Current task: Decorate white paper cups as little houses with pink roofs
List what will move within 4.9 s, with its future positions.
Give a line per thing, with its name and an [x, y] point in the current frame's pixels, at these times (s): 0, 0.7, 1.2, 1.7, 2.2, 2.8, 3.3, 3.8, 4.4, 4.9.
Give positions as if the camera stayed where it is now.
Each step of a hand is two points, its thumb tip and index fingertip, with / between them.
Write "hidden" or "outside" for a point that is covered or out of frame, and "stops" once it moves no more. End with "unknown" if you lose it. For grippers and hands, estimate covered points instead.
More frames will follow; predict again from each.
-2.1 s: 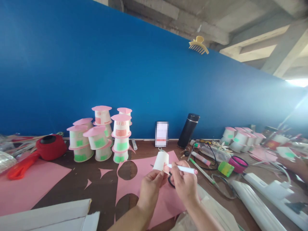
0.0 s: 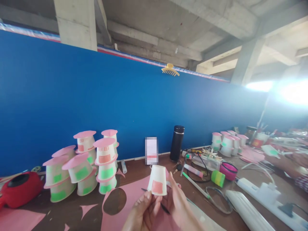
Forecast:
white paper cup with pink patch: [158, 180] [155, 177] [150, 178] [148, 178] [147, 177] [146, 177] [146, 175] [147, 177] stops
white marker with pink end: [174, 184] [173, 184] [170, 189] [171, 190] [175, 190] [168, 202] [163, 200] stops
right hand: [167, 175]/[159, 177] [163, 180]/[167, 173] [160, 186]/[161, 182] [160, 186]/[162, 182] [165, 181]/[166, 173] [158, 191]/[157, 181] [153, 192]/[151, 186] [153, 195]/[151, 192] stops

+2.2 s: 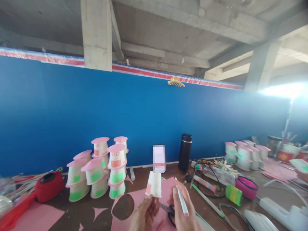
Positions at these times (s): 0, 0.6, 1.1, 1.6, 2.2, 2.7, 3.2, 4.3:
white marker with pink end: [182, 201] [174, 211] [170, 209] stops
left hand: [152, 196]/[150, 196] [154, 194]/[150, 192] [156, 196]/[153, 194] [155, 197]/[157, 196] [155, 197]/[158, 199] stops
right hand: [171, 189]/[173, 182] [165, 199]/[163, 189] [160, 200]/[158, 194] [160, 203]/[157, 200] stops

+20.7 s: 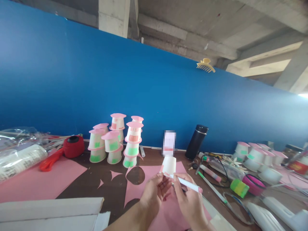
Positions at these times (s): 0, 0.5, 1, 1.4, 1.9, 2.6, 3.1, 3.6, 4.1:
white paper cup with pink patch: [168, 166] [168, 167] [168, 167] [168, 166] [165, 160] [173, 167] [171, 168] [172, 169] [174, 169]
white marker with pink end: [187, 184] [187, 183] [187, 184] [188, 184] [194, 180] [192, 180] stops
left hand: [163, 173]/[163, 175] [163, 174]/[164, 175] [163, 174]/[164, 175] [162, 173]/[164, 174] [162, 171]/[164, 171] [174, 179]/[177, 178] [167, 173]/[171, 172] [167, 174]/[172, 176] [170, 175]/[176, 179]
right hand: [175, 179]/[173, 177] [174, 179]/[173, 178] [174, 179]/[173, 178] [175, 179]/[174, 178] [181, 169]/[182, 170] [177, 171]/[178, 176] [173, 176]/[177, 179] [173, 175]/[178, 182] [175, 173]/[179, 182]

